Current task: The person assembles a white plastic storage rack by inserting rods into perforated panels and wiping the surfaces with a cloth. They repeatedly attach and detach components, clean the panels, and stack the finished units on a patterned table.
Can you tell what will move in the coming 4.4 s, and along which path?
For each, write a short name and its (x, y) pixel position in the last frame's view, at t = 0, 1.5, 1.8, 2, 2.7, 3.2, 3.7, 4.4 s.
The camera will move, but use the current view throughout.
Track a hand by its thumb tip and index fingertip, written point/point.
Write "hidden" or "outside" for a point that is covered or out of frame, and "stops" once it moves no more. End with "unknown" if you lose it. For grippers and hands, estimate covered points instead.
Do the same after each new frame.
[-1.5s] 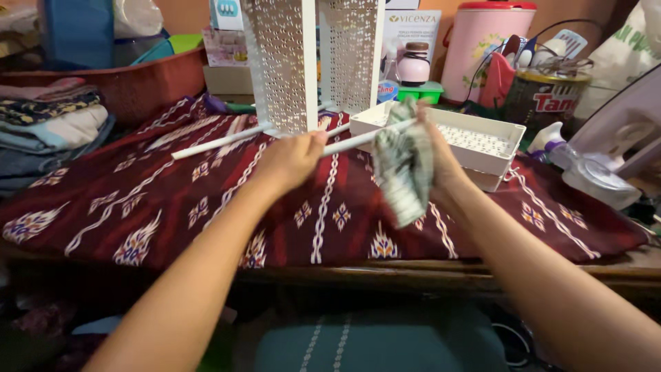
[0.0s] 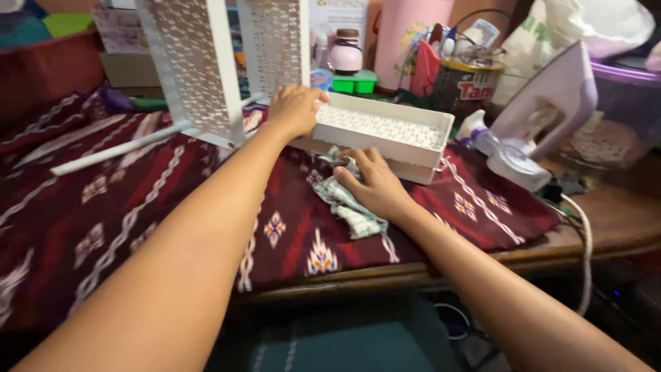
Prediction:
white perforated plastic rack: (227, 62) (269, 29) (265, 26) (263, 17) (256, 32) (228, 39) (201, 64) (201, 64)
green and white checked cloth: (346, 202) (332, 196) (332, 196) (332, 196) (332, 196) (332, 196) (332, 196) (284, 123)
white plastic rod: hidden (173, 19) (171, 20) (169, 15) (66, 20) (116, 129) (215, 127) (270, 150)
left hand: (316, 103)/(325, 97) (256, 13)/outside (262, 13)/(255, 22) (261, 18)/(258, 19) (245, 21)/(194, 22) (194, 94)/(191, 75) (222, 131)/(200, 128) (276, 151)/(277, 125)
right hand: (338, 172)/(341, 156) (270, 26)/outside (295, 47)/outside (284, 40)/outside (272, 28)/outside (243, 21)/outside (307, 176)/(294, 165) (284, 113)/(296, 101)

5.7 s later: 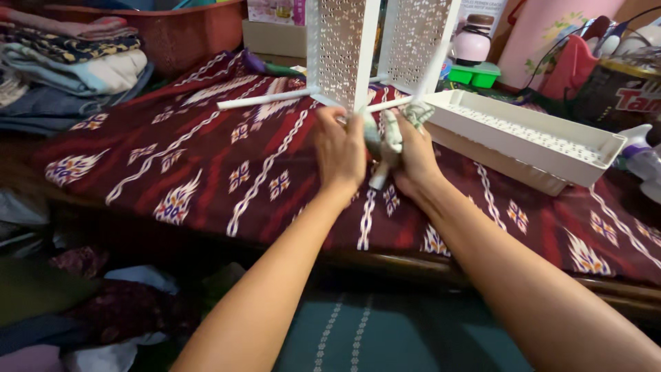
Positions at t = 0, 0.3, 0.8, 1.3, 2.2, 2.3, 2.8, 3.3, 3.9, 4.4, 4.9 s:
white perforated plastic rack: (377, 46) (377, 46) (377, 46) (377, 46) (377, 46) (377, 46) (377, 46) (372, 15) outside (325, 55) (330, 58)
green and white checked cloth: (390, 136) (375, 155) (412, 137) (397, 151) (490, 170) stops
white plastic rod: (378, 178) (356, 118) (339, 114) (346, 124) (500, 41) (524, 68) hidden hidden hidden hidden hidden
white plastic rod: (264, 99) (264, 99) (264, 99) (264, 99) (264, 99) (264, 99) (264, 99) (264, 99) (232, 58) (240, 168) (230, 187)
left hand: (360, 115)/(348, 117) (362, 104)/(381, 114) (312, 104)/(325, 92) (324, 115)/(329, 108) (328, 109)/(346, 117) (334, 112)/(351, 120) (339, 126)/(346, 128) (300, 120)/(288, 101) (300, 98)/(290, 83) (346, 146)/(329, 140) (326, 142)/(324, 148)
right hand: (390, 114)/(385, 115) (369, 151)/(367, 145) (425, 114)/(399, 125) (428, 111)/(414, 135) (519, 87)/(527, 81) (543, 94)/(552, 92) (485, 105)/(478, 94) (338, 94)/(366, 62) (364, 24)/(375, 10) (322, 37)/(326, 6) (341, 104)/(345, 112)

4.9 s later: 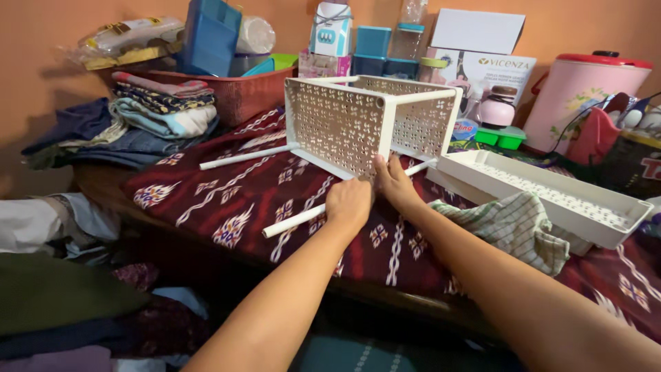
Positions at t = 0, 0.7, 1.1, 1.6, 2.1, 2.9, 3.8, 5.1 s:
white perforated plastic rack: (370, 126) (369, 129) (369, 128) (366, 129) (368, 124) (371, 124) (374, 125) (386, 118)
green and white checked cloth: (511, 227) (511, 227) (511, 227) (511, 227) (511, 227) (511, 227) (511, 227) (471, 216)
white plastic rod: (313, 213) (309, 214) (300, 212) (313, 214) (306, 207) (315, 204) (312, 203) (391, 193)
left hand: (362, 192)/(359, 197) (358, 202)/(357, 199) (361, 195)/(358, 204) (361, 195)/(354, 196) (349, 184)/(343, 178) (355, 188)/(350, 177) (360, 189)/(347, 176) (394, 192)/(397, 186)
right hand: (376, 161)/(379, 168) (369, 184)/(380, 175) (369, 180)/(385, 166) (370, 180)/(383, 168) (365, 174)/(379, 167) (370, 173)/(380, 161) (372, 169)/(380, 166) (480, 219)/(466, 205)

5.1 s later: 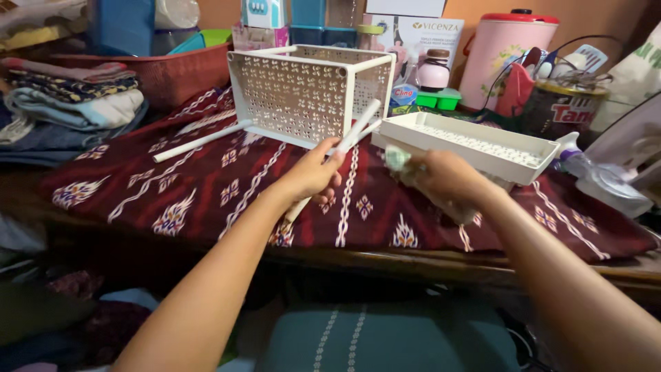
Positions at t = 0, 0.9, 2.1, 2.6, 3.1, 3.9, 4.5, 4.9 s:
green and white checked cloth: (413, 170) (419, 139) (247, 68) (257, 81) (284, 91) (380, 113) (388, 101) (351, 122)
white plastic rod: (335, 158) (342, 141) (247, 100) (251, 111) (270, 125) (314, 155) (377, 139) (374, 78)
left hand: (337, 157)/(340, 151) (346, 151)/(337, 148) (262, 99)/(263, 89) (254, 108)/(255, 105) (269, 120)/(266, 121) (323, 151)/(314, 158) (363, 161)/(350, 163) (314, 119)/(340, 143)
right hand: (420, 172)/(406, 160) (406, 107)/(395, 113) (260, 53)/(255, 55) (268, 66)/(249, 71) (288, 77)/(274, 71) (415, 107)/(392, 110) (416, 66)/(400, 77) (349, 118)/(345, 126)

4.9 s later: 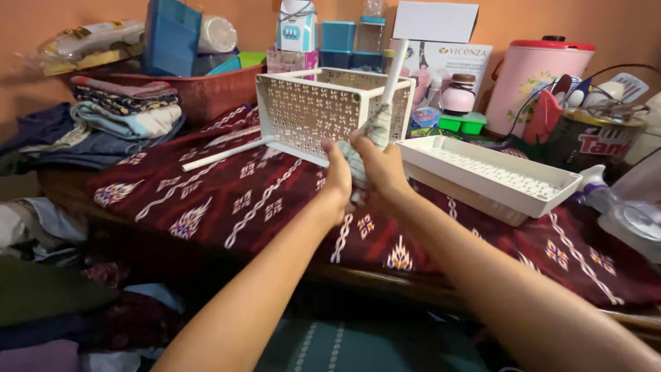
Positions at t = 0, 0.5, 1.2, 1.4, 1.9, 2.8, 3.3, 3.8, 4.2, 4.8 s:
white perforated plastic rack: (330, 114) (330, 114) (330, 114) (330, 114) (330, 114) (330, 114) (330, 114) (337, 119) (304, 106) (301, 130)
green and white checked cloth: (367, 145) (368, 175) (418, 157) (389, 178) (411, 186) (406, 207) stops
white plastic rod: (384, 105) (328, 154) (339, 172) (346, 174) (348, 174) (463, 144) hidden hidden hidden hidden
white plastic rod: (227, 154) (227, 154) (227, 154) (227, 154) (227, 154) (227, 154) (227, 154) (227, 154) (227, 154) (220, 183)
left hand: (327, 140)/(353, 164) (300, 125)/(300, 124) (296, 146)/(293, 168) (304, 151)/(303, 171) (296, 156)/(295, 175) (372, 146)/(366, 151) (320, 177)/(311, 168) (307, 182)/(302, 175) (253, 149)/(227, 124) (230, 186)/(219, 178)
right hand: (357, 141)/(355, 148) (359, 189)/(368, 175) (423, 132)/(399, 143) (387, 162)/(399, 165) (430, 157)/(412, 177) (471, 152)/(460, 142) (409, 151)/(415, 137) (355, 142)/(370, 130) (362, 134)/(370, 110) (367, 146)/(388, 123)

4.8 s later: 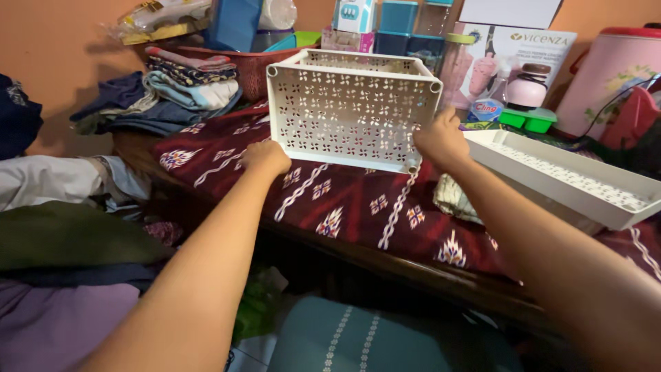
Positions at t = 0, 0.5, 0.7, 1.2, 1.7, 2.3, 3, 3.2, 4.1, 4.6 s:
white perforated plastic rack: (353, 111) (359, 107) (374, 108) (394, 109) (389, 103) (387, 100) (375, 101) (381, 101) (370, 109) (366, 108)
white plastic rod: (266, 160) (277, 156) (278, 180) (335, 201) (366, 183) (374, 165) (365, 168) (355, 175) (367, 183) (389, 148)
left hand: (279, 163)/(268, 154) (290, 156)/(283, 153) (301, 149)/(305, 155) (323, 128)/(311, 111) (338, 119)/(326, 105) (346, 117)/(335, 102) (335, 119)/(325, 105) (334, 118)/(323, 103) (323, 126)/(311, 114) (386, 137)/(381, 147)
right hand: (422, 132)/(448, 108) (340, 169)/(336, 150) (318, 158)/(317, 157) (314, 172)/(314, 175) (351, 164)/(344, 174) (374, 179)/(381, 180) (372, 187)/(378, 174) (362, 187)/(368, 188) (377, 200)/(380, 190) (404, 180)/(397, 185)

